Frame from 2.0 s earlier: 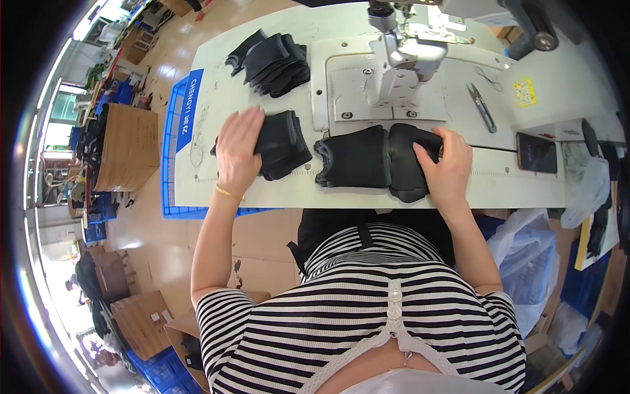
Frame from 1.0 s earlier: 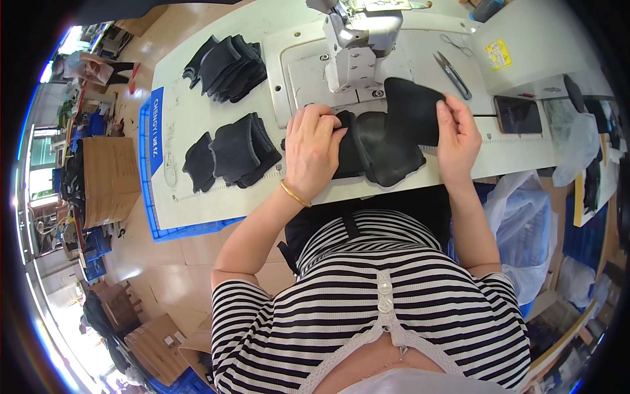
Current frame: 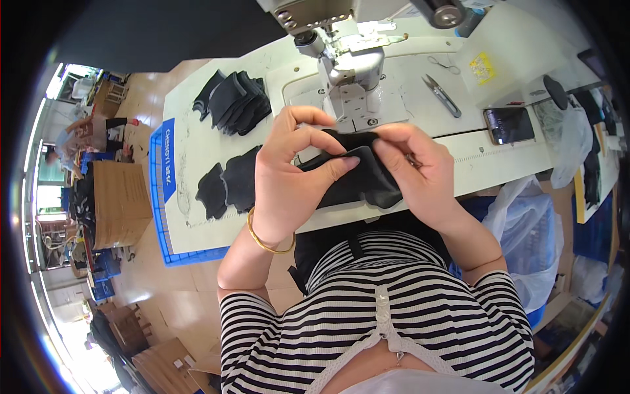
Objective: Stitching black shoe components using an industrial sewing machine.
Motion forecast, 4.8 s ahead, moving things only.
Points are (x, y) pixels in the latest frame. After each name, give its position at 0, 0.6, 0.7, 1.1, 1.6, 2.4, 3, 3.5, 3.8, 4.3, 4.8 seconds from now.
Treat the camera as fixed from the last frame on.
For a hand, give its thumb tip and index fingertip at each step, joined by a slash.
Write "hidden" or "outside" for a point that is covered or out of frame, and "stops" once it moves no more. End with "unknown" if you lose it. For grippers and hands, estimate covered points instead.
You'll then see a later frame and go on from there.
black rounded shoe lining piece: (366, 141) hidden hidden hidden hidden (337, 155) (336, 156) (327, 153) (328, 150) (318, 136) (308, 124)
black notched leather shoe panel: (345, 177) (370, 173) (371, 171) (378, 165) (368, 137) (340, 84) (339, 88) (336, 87) (338, 85) (330, 83) (326, 74)
left hand: (347, 161)/(340, 149) (356, 151)/(344, 142) (354, 150)/(348, 138) (350, 143)/(349, 134) (333, 120)/(331, 112) (318, 64)/(317, 62) (317, 66)/(319, 62) (314, 64)/(312, 55) (313, 64)/(310, 57) (303, 56)/(307, 42) (301, 63)/(302, 46)
right hand: (381, 147)/(375, 135) (371, 155)/(368, 143) (370, 154)/(368, 142) (370, 148)/(368, 137) (370, 140)/(366, 133) (360, 101)/(353, 106) (359, 104)/(352, 109) (359, 105)/(349, 108) (367, 114)/(355, 120) (357, 107)/(347, 109) (349, 88)/(340, 94)

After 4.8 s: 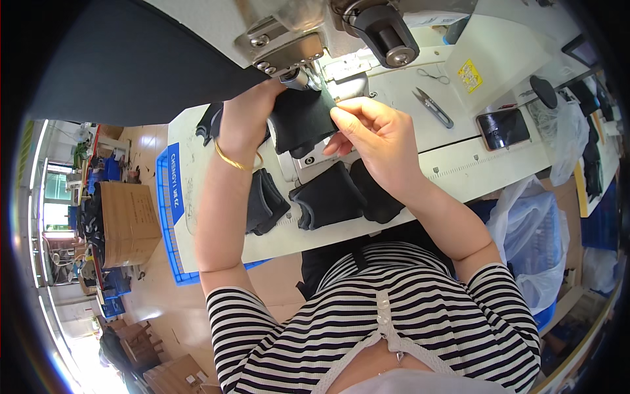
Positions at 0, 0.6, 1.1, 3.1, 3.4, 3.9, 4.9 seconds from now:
black notched leather shoe panel: (301, 118) (312, 121) (305, 106) (314, 99) (317, 100) (259, 99) (224, 125)
black rounded shoe lining piece: (375, 197) (375, 197) (375, 197) (375, 197) (375, 197) (373, 189) (386, 154)
left hand: (291, 91)/(291, 74) (319, 131)/(312, 108) (323, 145)/(331, 123) (303, 98)/(304, 90) (304, 105)/(309, 94) (246, 125)/(247, 103) (322, 178)/(321, 171)
right hand: (335, 116)/(328, 121) (345, 125)/(336, 121) (345, 123)/(341, 134) (343, 128)/(336, 140) (361, 139)/(357, 145) (388, 177)/(396, 153) (419, 141)/(422, 131)

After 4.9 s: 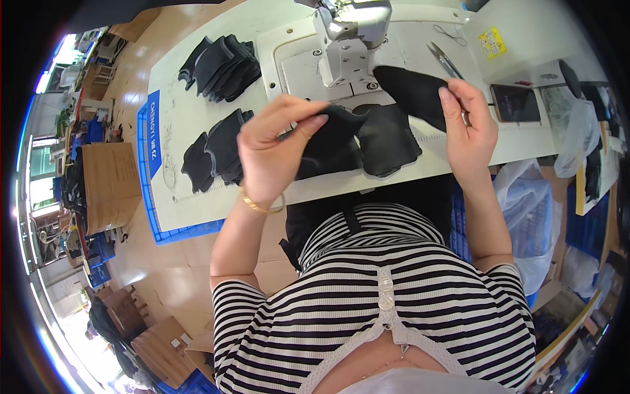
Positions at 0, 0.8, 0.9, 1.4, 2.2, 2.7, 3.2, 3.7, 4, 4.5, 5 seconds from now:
black rounded shoe lining piece: (413, 95) (371, 104) (369, 105) (358, 109) (336, 117) (320, 108) (329, 109) (324, 100) (309, 88) hidden hidden
black notched leather shoe panel: (331, 128) (353, 144) (353, 143) (330, 97) (323, 69) (315, 64) (318, 65) (312, 59) (303, 50) (325, 46) (332, 32)
left hand: (323, 121)/(323, 111) (349, 120)/(347, 108) (351, 113)/(347, 101) (322, 57)/(322, 50) (314, 23)/(314, 19) (310, 17)/(310, 7) (310, 23)/(309, 11) (301, 17)/(310, 2) (282, 6)/outside (324, 72)/(314, 33) (322, 60)/(324, 48)
right hand: (439, 93)/(442, 85) (375, 120)/(372, 110) (374, 118)/(372, 108) (371, 102)/(368, 97) (365, 62)/(355, 70) (359, 58)/(350, 65) (367, 77)/(356, 85) (361, 68)/(352, 77) (354, 52)/(343, 61) (354, 67)/(346, 61) (366, 62)/(355, 74)

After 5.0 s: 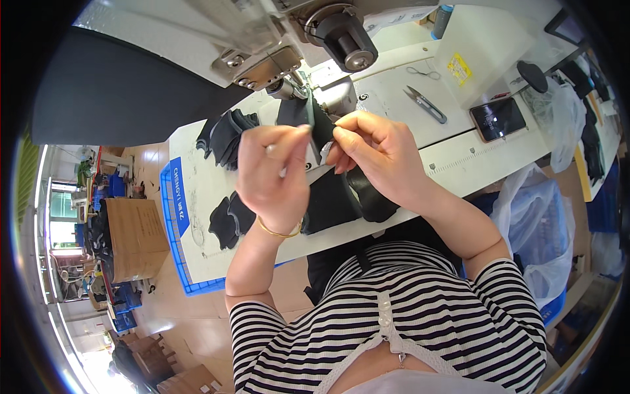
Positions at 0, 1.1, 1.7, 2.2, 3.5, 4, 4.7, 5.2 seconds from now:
black notched leather shoe panel: (304, 116) (297, 118) (292, 112) (298, 103) (302, 104) (286, 109) (213, 198) (240, 212)
black rounded shoe lining piece: (374, 200) (374, 200) (374, 200) (374, 200) (374, 200) (374, 200) (371, 188) (373, 187)
left hand: (304, 137)/(301, 130) (314, 149)/(318, 133) (302, 137)/(313, 123) (297, 130)/(299, 107) (296, 113)/(296, 100) (276, 116)/(278, 104) (220, 208)/(212, 194) (330, 186)/(321, 172)
right hand: (337, 134)/(332, 143) (336, 135)/(332, 146) (327, 124)/(324, 138) (325, 119)/(319, 131) (347, 130)/(340, 140) (353, 160)/(353, 159) (381, 176)/(387, 154) (388, 171)/(389, 150)

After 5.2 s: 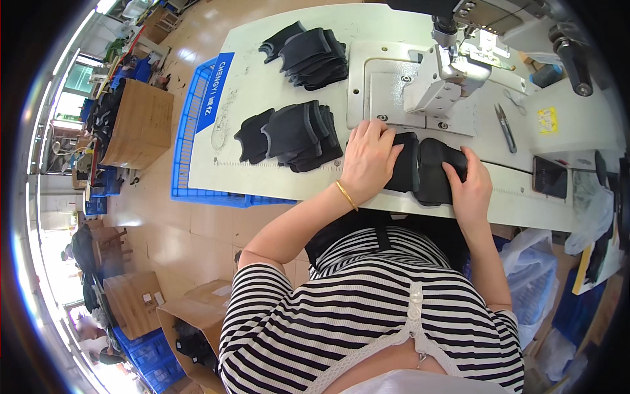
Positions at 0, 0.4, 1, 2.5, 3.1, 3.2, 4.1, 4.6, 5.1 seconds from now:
black rounded shoe lining piece: (440, 170) (446, 167) (469, 161) (474, 142) (453, 165) (449, 170) (448, 137) (442, 124) (440, 125)
black notched leather shoe panel: (401, 164) (408, 160) (407, 164) (454, 167) (445, 141) (445, 125) (444, 96) (442, 86) (440, 85)
left hand: (397, 148)/(396, 130) (398, 146)/(400, 137) (398, 148)/(402, 135) (435, 144)/(439, 136) (421, 99)/(422, 92) (424, 90)/(424, 83) (428, 55)/(429, 51) (425, 48)/(427, 42) (420, 46)/(423, 41)
right hand: (452, 165)/(464, 147) (467, 161)/(469, 152) (489, 154)/(490, 147) (453, 155)/(454, 144) (451, 155)/(450, 147) (452, 148)/(447, 143) (460, 111)/(449, 116) (458, 106)/(445, 107) (455, 107)/(443, 107)

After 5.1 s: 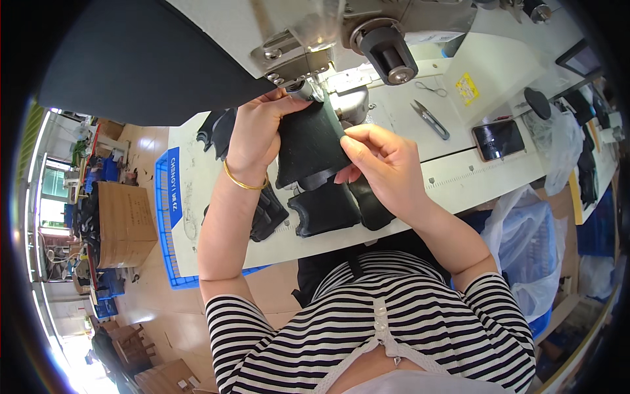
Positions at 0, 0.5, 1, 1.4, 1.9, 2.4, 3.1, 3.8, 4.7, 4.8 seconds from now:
black rounded shoe lining piece: (316, 181) (301, 169) (310, 155) (317, 142) (328, 125) (330, 124) (324, 161) (324, 157) (328, 156) (327, 152)
black notched leather shoe panel: (310, 141) (299, 134) (320, 132) (323, 125) (307, 115) (309, 110) (317, 127) (309, 125) stops
left hand: (301, 100)/(301, 93) (287, 97)/(290, 86) (328, 143)/(318, 122) (322, 153)/(322, 123) (314, 145)/(315, 125) (315, 139)/(315, 122) (270, 144)/(280, 136) (298, 161)/(281, 138) (295, 136)/(282, 120) (293, 137)/(280, 121)
right hand: (345, 144)/(337, 147) (336, 131)/(328, 131) (348, 141)/(340, 134) (350, 144)/(344, 139) (338, 142)/(333, 140) (327, 141)/(333, 143) (353, 129)/(339, 138) (362, 123)/(349, 128) stops

